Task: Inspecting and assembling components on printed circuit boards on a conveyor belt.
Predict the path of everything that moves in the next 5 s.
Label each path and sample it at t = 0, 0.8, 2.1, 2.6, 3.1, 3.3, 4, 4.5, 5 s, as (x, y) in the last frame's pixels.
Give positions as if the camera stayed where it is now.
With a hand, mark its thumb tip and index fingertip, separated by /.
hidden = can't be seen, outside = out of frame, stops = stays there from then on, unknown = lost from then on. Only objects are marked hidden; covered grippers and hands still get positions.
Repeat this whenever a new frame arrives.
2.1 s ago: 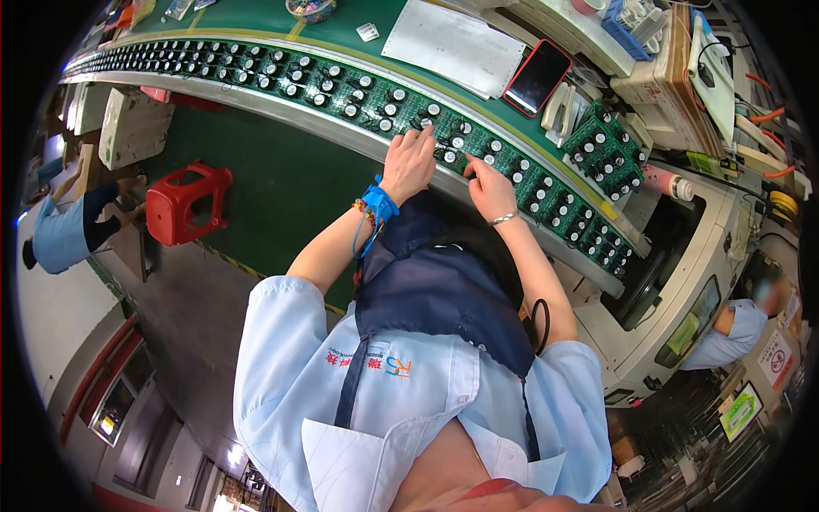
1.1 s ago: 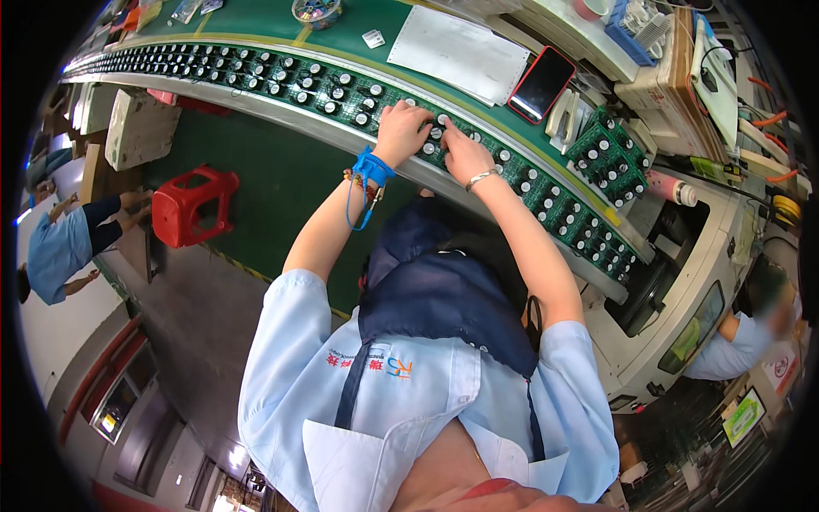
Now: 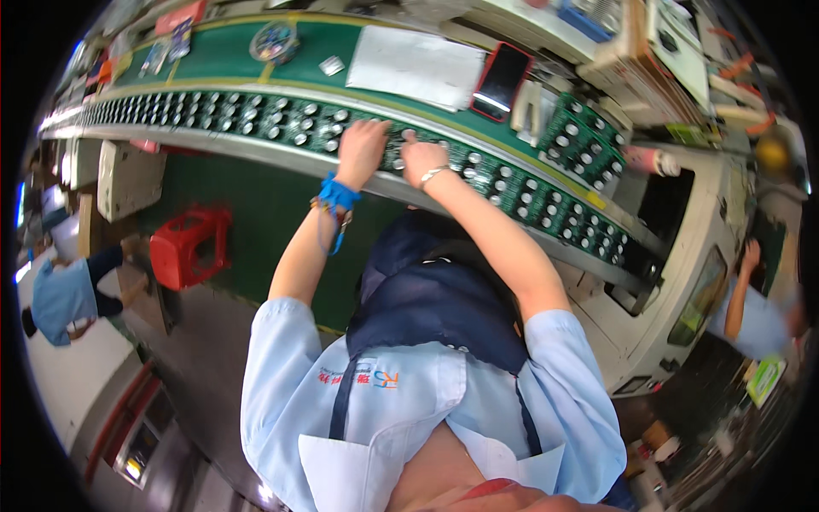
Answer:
green circuit board with capacitors: (601, 236) (606, 241) (613, 244) (638, 260) (647, 266) (647, 266) hidden hidden hidden
green circuit board with capacitors: (550, 209) (550, 209) (550, 209) (550, 209) (551, 207) (563, 214) (595, 232) stops
green circuit board with capacitors: (471, 168) (471, 168) (471, 168) (471, 168) (471, 168) (471, 168) (471, 168) (485, 175) (513, 188)
left hand: (384, 137)/(388, 125) (531, 257)/(537, 251) (501, 253)/(507, 246) (499, 256)/(503, 249) (502, 234)/(504, 202) (514, 242)/(520, 210) (508, 244)/(515, 235) (486, 232)/(488, 199) (493, 248)/(500, 234)
right hand: (411, 166)/(409, 154) (575, 236)/(581, 232) (563, 227)/(566, 220) (602, 237)/(606, 238) (614, 242)/(618, 238) (608, 245)/(612, 239) (567, 247)/(568, 236) (547, 249)/(548, 237) (522, 237)/(521, 226)

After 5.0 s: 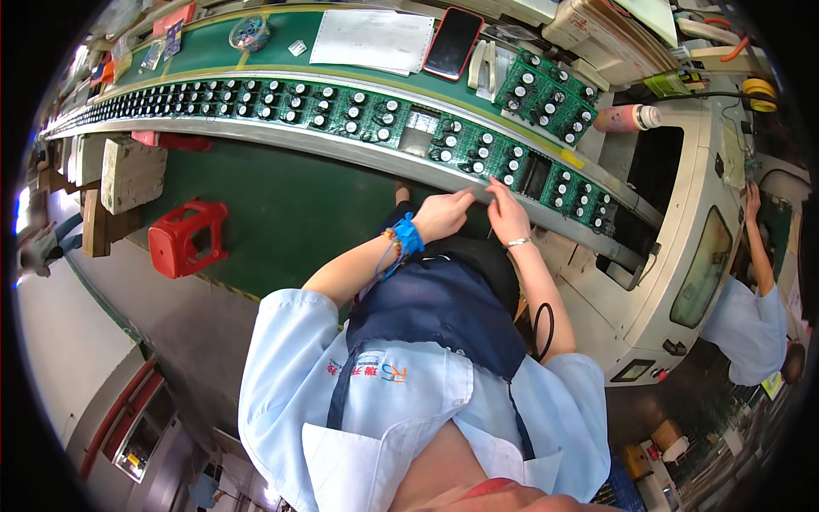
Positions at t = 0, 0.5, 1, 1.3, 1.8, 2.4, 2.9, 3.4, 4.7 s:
green circuit board with capacitors: (354, 113) (354, 113) (360, 115) (366, 116) (376, 116) (388, 119) stops
left hand: (462, 213)/(468, 198) (448, 188)/(447, 176) (398, 176)/(398, 162) (406, 173)/(406, 158) (387, 169)/(386, 154) (388, 164)/(385, 153) (387, 164)/(386, 152) (362, 156)/(361, 150) (345, 145)/(341, 135)
right hand: (494, 201)/(491, 189) (481, 189)/(479, 176) (482, 175)/(481, 165) (443, 166)/(440, 156) (427, 150)/(423, 141) (408, 144)/(405, 138) (401, 145)/(402, 146) (401, 157)/(398, 155) (374, 123)/(367, 108)

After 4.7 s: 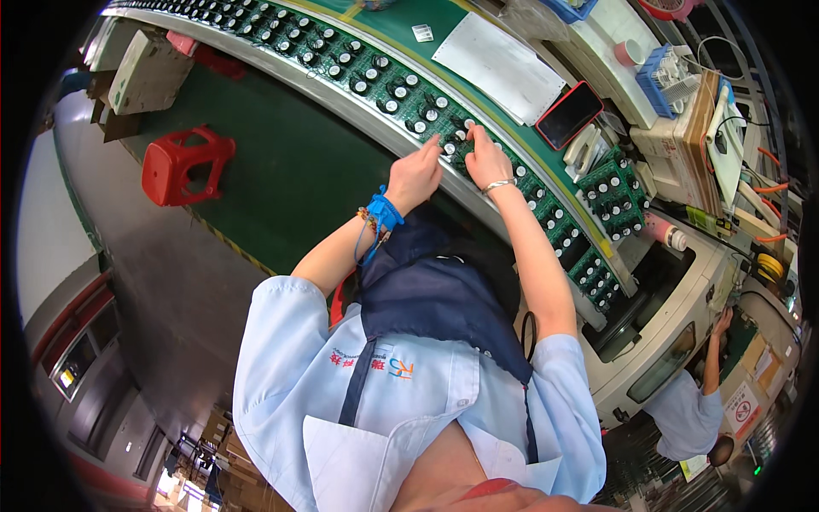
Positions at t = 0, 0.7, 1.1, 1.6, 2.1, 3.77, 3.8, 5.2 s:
left hand: (437, 163)/(438, 152) (434, 147)/(431, 140) (443, 133)/(440, 122) (439, 117)/(440, 106) (511, 237)/(517, 236) (522, 254)/(522, 255) (521, 255)/(521, 255) (502, 264)/(505, 261)
right hand: (470, 153)/(470, 135) (477, 155)/(476, 141) (518, 215)/(517, 202) (542, 264)/(546, 255) (562, 258)/(568, 252) (550, 271)/(552, 268) (551, 271)/(552, 268) (547, 285)/(539, 287)

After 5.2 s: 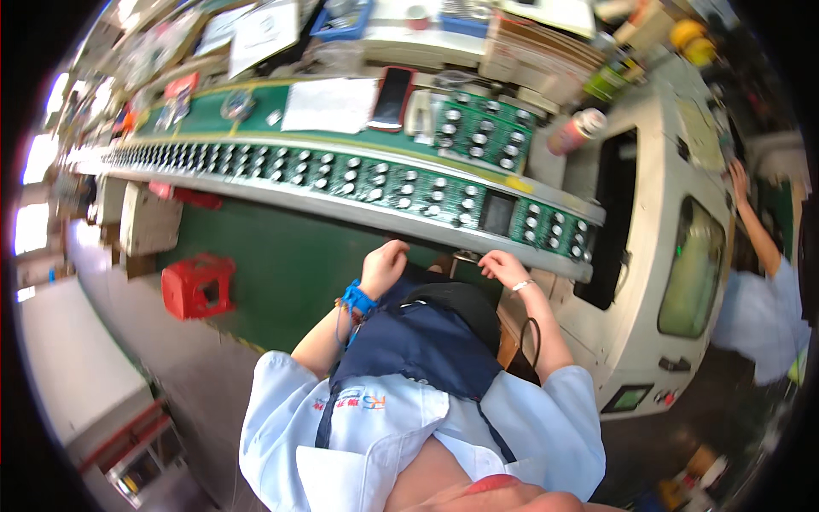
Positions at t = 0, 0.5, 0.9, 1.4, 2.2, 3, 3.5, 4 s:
white paper sheet: (329, 106) (329, 106) (329, 106) (329, 106) (329, 106) (329, 106) (329, 104) (288, 100)
small white packet: (273, 118) (273, 118) (273, 118) (273, 118) (282, 119) (274, 117) (289, 101) hidden
left hand: (402, 253)/(405, 249) (337, 225)/(338, 222) (321, 200)/(319, 190) (332, 203)/(332, 184) (283, 123)/(293, 112) (283, 122)/(286, 111) (312, 108)/(311, 106) (272, 92)/(272, 92)
right hand: (484, 260)/(480, 265) (452, 242)/(449, 246) (421, 248)/(418, 250) (392, 240)/(391, 239) (406, 242)/(404, 241) (393, 224)/(394, 224) (391, 228)/(391, 228) (394, 231)/(396, 230)

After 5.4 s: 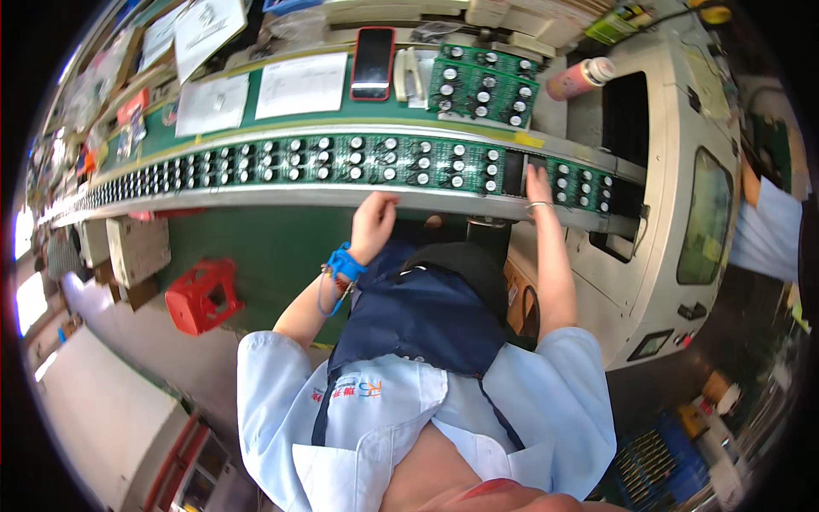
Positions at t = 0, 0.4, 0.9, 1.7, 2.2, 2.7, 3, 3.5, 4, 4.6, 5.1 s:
green circuit board with capacitors: (581, 187) (620, 197) (633, 204) (633, 204) hidden hidden hidden hidden hidden hidden hidden
green circuit board with capacitors: (457, 165) (457, 165) (457, 165) (528, 174) (534, 178) (556, 179) stops
green circuit board with capacitors: (357, 157) (357, 157) (357, 157) (357, 157) (357, 157) (373, 158) (377, 155) (402, 161) stops
left hand: (391, 202)/(394, 198) (419, 213)/(420, 202) (446, 206)/(444, 186) (406, 223)/(409, 213) (398, 220)/(400, 210) (385, 204)/(381, 184) (393, 200)/(389, 187) (358, 213)/(360, 205) (348, 214)/(349, 210) (356, 221)/(361, 216) (347, 229)/(350, 225)
right hand: (531, 163)/(541, 167) (581, 174)/(590, 176) (529, 178)/(529, 174) (563, 180)/(564, 181) (450, 162)/(470, 148) (494, 159)/(505, 158) (447, 165)/(448, 161) (467, 163)/(469, 164) (457, 165)/(457, 166) (474, 247)/(480, 241) (459, 229)/(463, 239)

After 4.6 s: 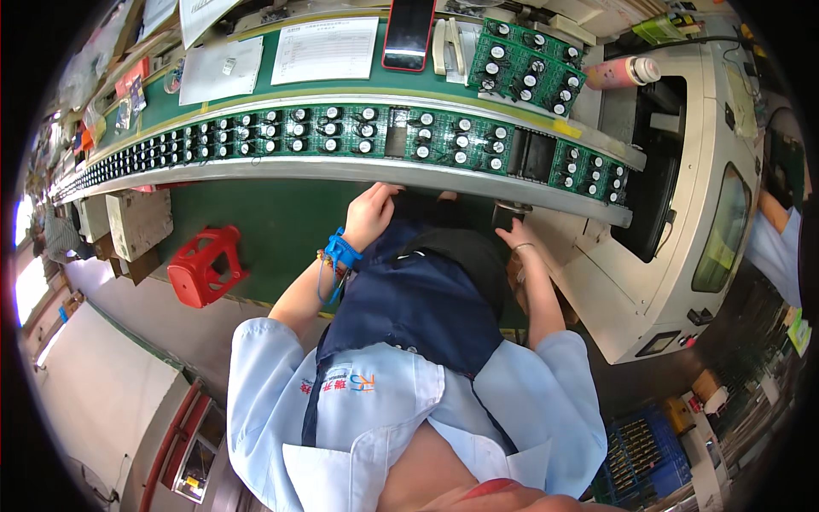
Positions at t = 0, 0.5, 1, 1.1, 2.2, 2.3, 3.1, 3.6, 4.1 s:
left hand: (390, 198)/(395, 192) (379, 206)/(384, 201) (354, 215)/(357, 210) (354, 212)/(357, 208) (369, 151)/(362, 142) (368, 150)/(362, 141) (372, 164)/(369, 148) (371, 158)/(369, 145) (342, 160)/(334, 145)
right hand: (498, 226)/(504, 221) (485, 208)/(489, 218) (478, 214)/(480, 215) (494, 216)/(495, 216) (503, 236)/(508, 237) (503, 235)/(507, 236) (411, 170)/(410, 166) (412, 168)/(412, 169) (407, 161)/(409, 165)

